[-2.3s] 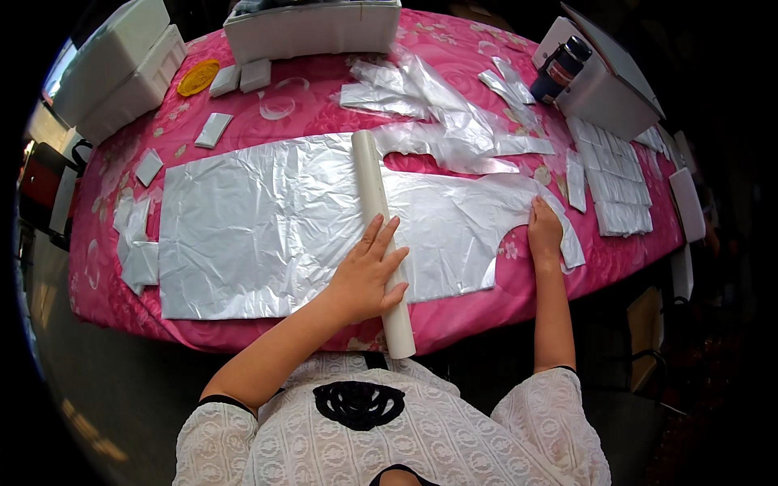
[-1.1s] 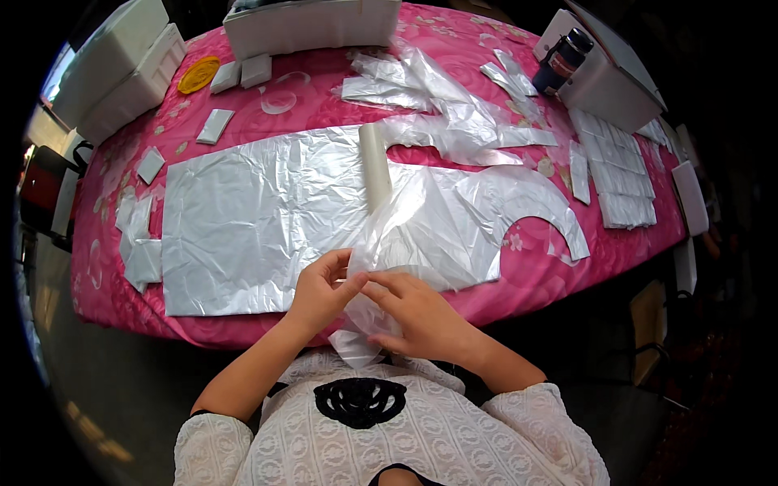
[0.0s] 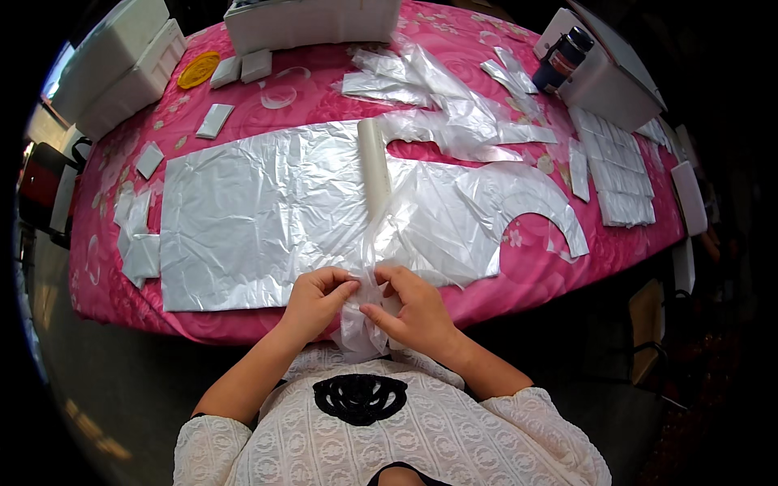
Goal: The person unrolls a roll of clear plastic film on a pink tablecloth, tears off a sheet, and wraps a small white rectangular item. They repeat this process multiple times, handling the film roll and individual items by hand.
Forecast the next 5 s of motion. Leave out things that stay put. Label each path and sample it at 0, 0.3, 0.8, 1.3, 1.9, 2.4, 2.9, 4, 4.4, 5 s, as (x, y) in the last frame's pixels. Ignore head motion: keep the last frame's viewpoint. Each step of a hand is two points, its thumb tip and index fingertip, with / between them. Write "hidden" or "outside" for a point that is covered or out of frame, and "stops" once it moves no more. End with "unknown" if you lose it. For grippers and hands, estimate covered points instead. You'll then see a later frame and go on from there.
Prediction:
thin translucent plastic apron sheet: (362, 233) (363, 232) (363, 233) (360, 228) (322, 214) (307, 216) (307, 213) (308, 200) (293, 207) (284, 218)
left hand: (355, 285)/(356, 283) (367, 291)/(360, 282) (363, 287)/(355, 282) (312, 254)/(316, 255) (277, 239)/(275, 240) (285, 244)/(287, 219) (369, 253)/(363, 216) (289, 193)/(293, 173) (227, 200)/(216, 177) (213, 269)/(221, 234)
right hand: (365, 310)/(376, 275) (364, 309)/(374, 278) (382, 288)/(378, 280) (534, 203)/(533, 198) (383, 327)/(411, 313) (385, 323)/(408, 316) (377, 262)/(404, 262) (288, 295)/(264, 201) (411, 139)/(424, 112) (400, 284)/(383, 246)

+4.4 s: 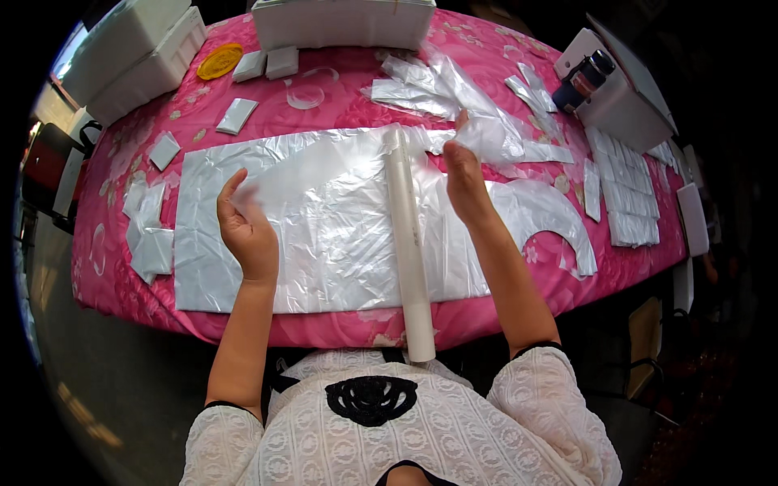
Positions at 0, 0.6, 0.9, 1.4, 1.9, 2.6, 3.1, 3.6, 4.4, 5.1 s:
white plastic tube: (408, 241) (405, 241) (390, 243) (257, 253) (210, 250) (308, 192) (357, 199) (351, 220) (343, 304) (323, 329)
thin translucent plastic apron sheet: (322, 213) (309, 222) (293, 224) (223, 232) (211, 214) (328, 142) (377, 153) (368, 182) (364, 268) (435, 225)
left hand: (252, 200)/(242, 176) (229, 269)/(240, 233) (210, 284)/(232, 256) (223, 329)/(225, 315) (243, 348)/(220, 328) (279, 353)/(295, 335) (336, 354)/(328, 338) (334, 335)/(328, 323) (314, 369)/(309, 371) (281, 391)/(280, 378)
right hand: (446, 154)/(455, 126) (421, 294)/(409, 256) (380, 304)/(365, 263) (278, 279)/(256, 250) (197, 269)/(186, 241) (264, 248)/(249, 206) (308, 262)/(308, 224) (303, 292)/(308, 261) (401, 202)/(400, 207) (491, 160)/(487, 173)

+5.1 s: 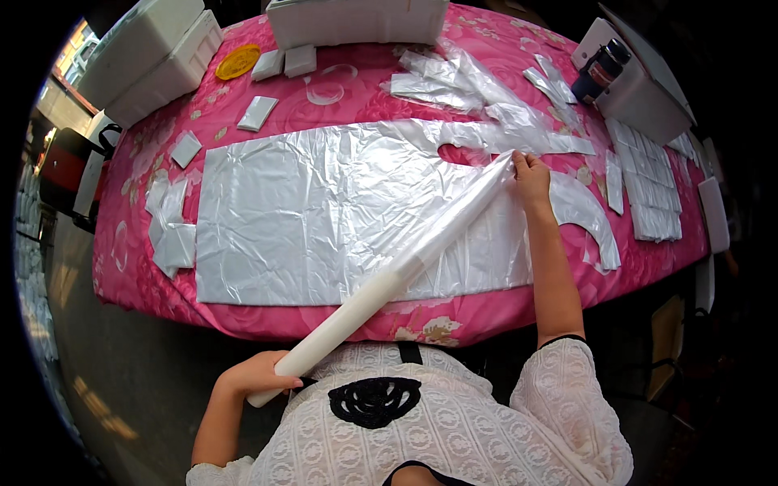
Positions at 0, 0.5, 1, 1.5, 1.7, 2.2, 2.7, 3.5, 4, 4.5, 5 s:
white plastic tube: (344, 323) (359, 316) (400, 266) (395, 255) (402, 260) (464, 185) (395, 224) (385, 184) stops
thin translucent plastic apron sheet: (456, 219) (407, 230) (400, 236) (401, 224) (407, 223) (398, 231) (399, 252) (395, 268) (398, 291) (403, 282) (403, 221)
left hand: (300, 386)/(300, 372) (297, 309)/(303, 290) (360, 274)/(370, 246) (389, 335)/(399, 294) (388, 338)/(399, 292) (371, 341)/(386, 286) (386, 327)/(400, 296) (368, 333)/(385, 316) (373, 308)/(387, 282) (382, 283)/(389, 267) (406, 282)/(407, 240)
right hand: (510, 152)/(507, 165) (472, 155)/(471, 168) (432, 171)/(435, 182) (408, 231)/(422, 178) (423, 284)/(406, 245) (498, 230)/(494, 188) (420, 224)/(389, 206) (421, 282)/(383, 255) (417, 289)/(395, 277) (421, 268)/(411, 259) (416, 242)/(425, 255)

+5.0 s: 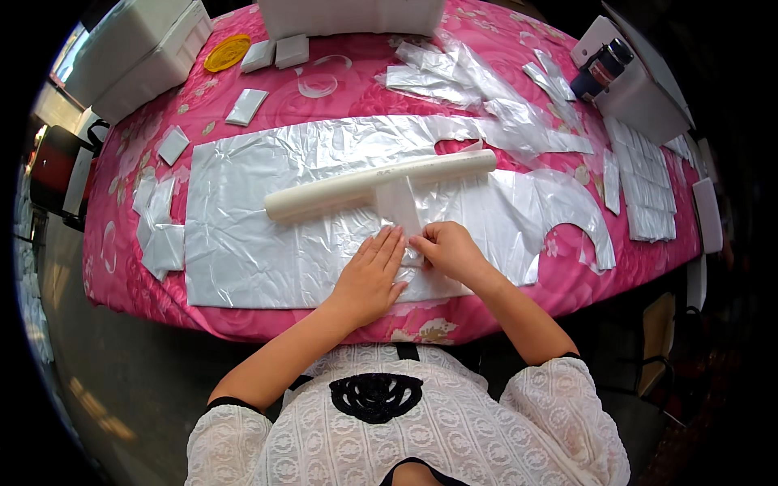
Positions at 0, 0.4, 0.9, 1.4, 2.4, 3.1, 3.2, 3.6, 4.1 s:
thin translucent plastic apron sheet: (399, 219) (401, 220) (406, 219) (413, 261) (414, 234) stops
left hand: (402, 281)/(403, 239) (400, 277)/(400, 236) (389, 252)/(402, 229) (395, 291)/(405, 272) (421, 264)/(408, 214) (426, 258)/(403, 203) stops
right hand: (412, 241)/(421, 253) (418, 245)/(426, 213) (430, 243)/(408, 220) (432, 273)/(413, 260) (414, 228)/(424, 236) (419, 233)/(428, 235) (419, 235)/(429, 235) (427, 246)/(431, 222) (432, 245)/(417, 221)

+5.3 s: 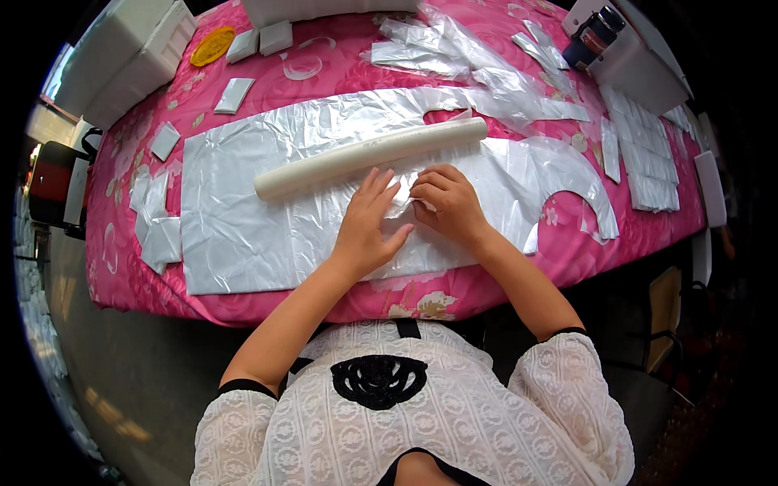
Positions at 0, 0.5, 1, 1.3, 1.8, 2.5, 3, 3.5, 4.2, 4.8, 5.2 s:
white plastic tube: (370, 154) (370, 154) (370, 154) (365, 157) (361, 177) (406, 207) (394, 208) (398, 209) (400, 200) stops
thin translucent plastic apron sheet: (404, 200) (410, 220) (541, 168) (539, 163) (539, 163) (532, 167) (546, 169) (511, 168) (336, 267) (261, 263) (263, 215)
left hand: (406, 228)/(397, 187) (389, 249)/(395, 246) (364, 267)/(374, 260) (370, 280)/(379, 270) (370, 268)/(373, 240) (436, 263)/(427, 228) (423, 262)/(420, 229) (428, 258)/(427, 214) (326, 265)/(315, 212) (248, 249)/(276, 245) (261, 252)/(265, 233)
right hand: (418, 203)/(416, 195) (423, 217)/(426, 213) (537, 176)/(548, 162) (431, 166)/(434, 128) (399, 217)/(412, 197) (507, 163)/(518, 143) (522, 175)/(542, 148) (519, 173)/(512, 173) (372, 259)/(361, 264) (298, 282)/(294, 240) (281, 222)/(282, 220)

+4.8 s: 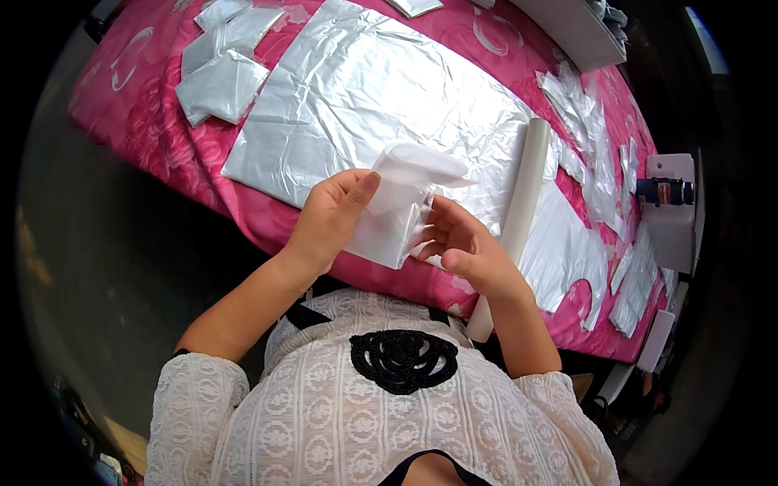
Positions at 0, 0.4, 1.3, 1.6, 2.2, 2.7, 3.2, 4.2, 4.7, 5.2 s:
thin translucent plastic apron sheet: (399, 207) (414, 151) (381, 156) (391, 152) (398, 163) (392, 156) (396, 155) (395, 168) (394, 165) (382, 163)
left hand: (373, 175)/(391, 185) (385, 188)/(383, 164) (242, 153)/(256, 145) (370, 186)/(378, 149) (349, 145)/(350, 131) (315, 126)/(315, 114) (307, 144)/(313, 134) (310, 181)/(317, 173) (376, 196)/(366, 137) (376, 217)/(360, 144)
right hand: (439, 255)/(419, 196) (411, 166)/(405, 162) (461, 205)/(481, 155) (426, 178)/(419, 142) (452, 118)/(450, 114) (462, 111)/(457, 101) (500, 114)/(490, 108) (477, 156)/(472, 149) (432, 182)/(429, 139) (378, 184)/(405, 129)

